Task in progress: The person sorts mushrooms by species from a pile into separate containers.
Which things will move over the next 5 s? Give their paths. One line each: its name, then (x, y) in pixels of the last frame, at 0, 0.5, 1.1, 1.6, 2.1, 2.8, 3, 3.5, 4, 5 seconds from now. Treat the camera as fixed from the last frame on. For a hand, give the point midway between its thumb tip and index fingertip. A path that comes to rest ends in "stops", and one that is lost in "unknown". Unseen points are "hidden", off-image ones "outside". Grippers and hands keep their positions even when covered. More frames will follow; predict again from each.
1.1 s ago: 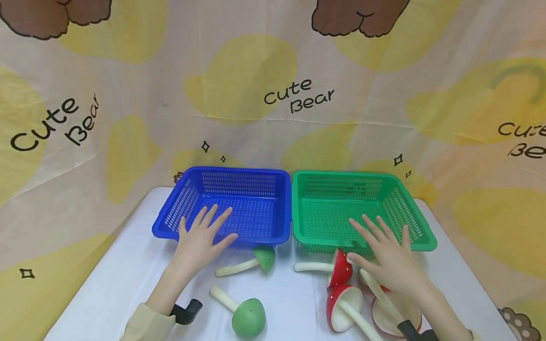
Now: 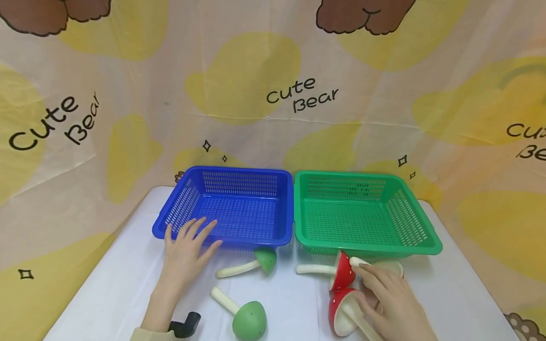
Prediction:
red-capped toy mushroom: (348, 312) (348, 312) (348, 311) (347, 311) (346, 311) (336, 293) (331, 283) (311, 257) (294, 234) (258, 201)
left hand: (214, 233) (210, 235) (202, 238) stops
right hand: (351, 285) (346, 307) (350, 324) (352, 322) (350, 323) (340, 298) (333, 287) (318, 263) (300, 239) (262, 204)

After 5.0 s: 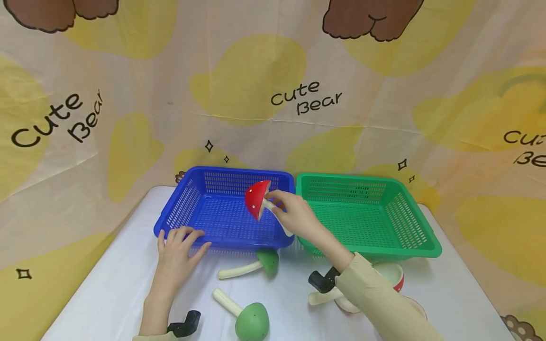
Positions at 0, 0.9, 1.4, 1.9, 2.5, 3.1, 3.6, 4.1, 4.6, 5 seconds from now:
red-capped toy mushroom: (263, 202) (250, 210) (250, 216) (249, 221) (245, 223) stops
right hand: (265, 205) (255, 213) (253, 217) (254, 221) (258, 220) (263, 220) (276, 228) (297, 240) (312, 262) (320, 279)

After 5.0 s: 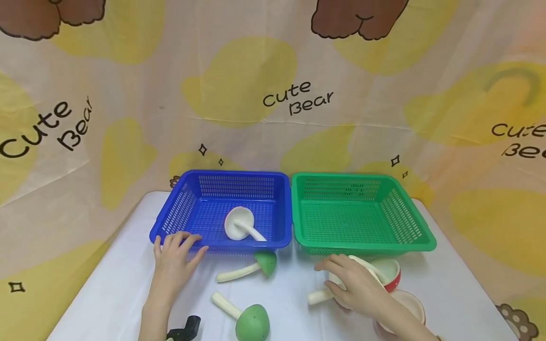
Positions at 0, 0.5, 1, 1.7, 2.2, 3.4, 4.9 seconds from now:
red-capped toy mushroom: (335, 292) (339, 287) (339, 286) (334, 282) (322, 273) (290, 231) (266, 208)
right hand: (318, 278) (320, 294) (319, 296) (314, 295) (303, 287) (274, 249) (262, 223)

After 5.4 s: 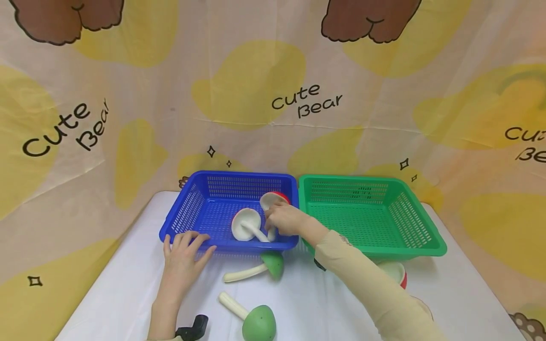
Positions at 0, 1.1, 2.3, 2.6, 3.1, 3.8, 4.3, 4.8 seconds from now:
right hand: (269, 229) (278, 218) (324, 243) (342, 254) (364, 274) (376, 293) (378, 291) (383, 291)

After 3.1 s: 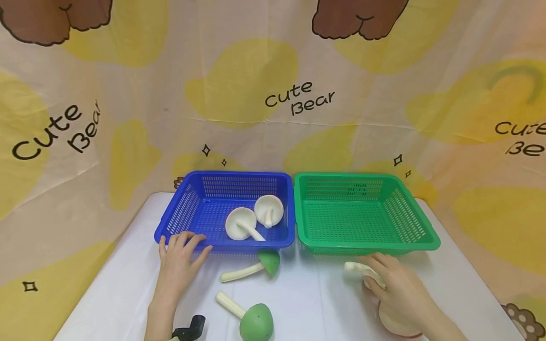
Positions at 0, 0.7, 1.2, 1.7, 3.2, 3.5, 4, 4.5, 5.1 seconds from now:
red-capped toy mushroom: (392, 314) (390, 306) (390, 305) (392, 305) (347, 272) (330, 257) (301, 234) (277, 214) (265, 218)
right hand: (359, 271) (371, 289) (374, 287) (378, 287) (339, 254) (318, 237) (290, 213) (266, 192) (251, 196)

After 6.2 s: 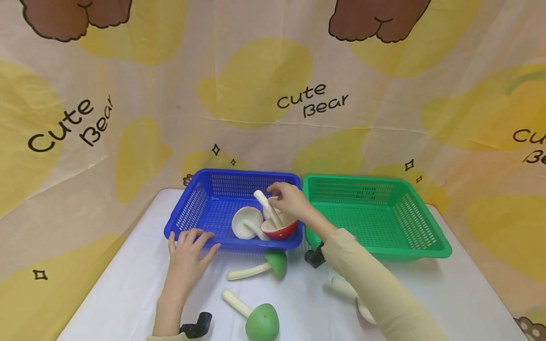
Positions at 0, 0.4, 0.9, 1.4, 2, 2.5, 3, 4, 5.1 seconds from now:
red-capped toy mushroom: (276, 218) (275, 219) (267, 202) (253, 184) (253, 190) (246, 198) stops
red-capped toy mushroom: (357, 298) (357, 298) (357, 298) (357, 298) (357, 298) (357, 298) (357, 298) (357, 298) (376, 291)
right hand: (265, 196) (265, 207) (259, 194) (250, 179) (254, 184) (269, 192) (293, 204) (340, 256) (348, 288)

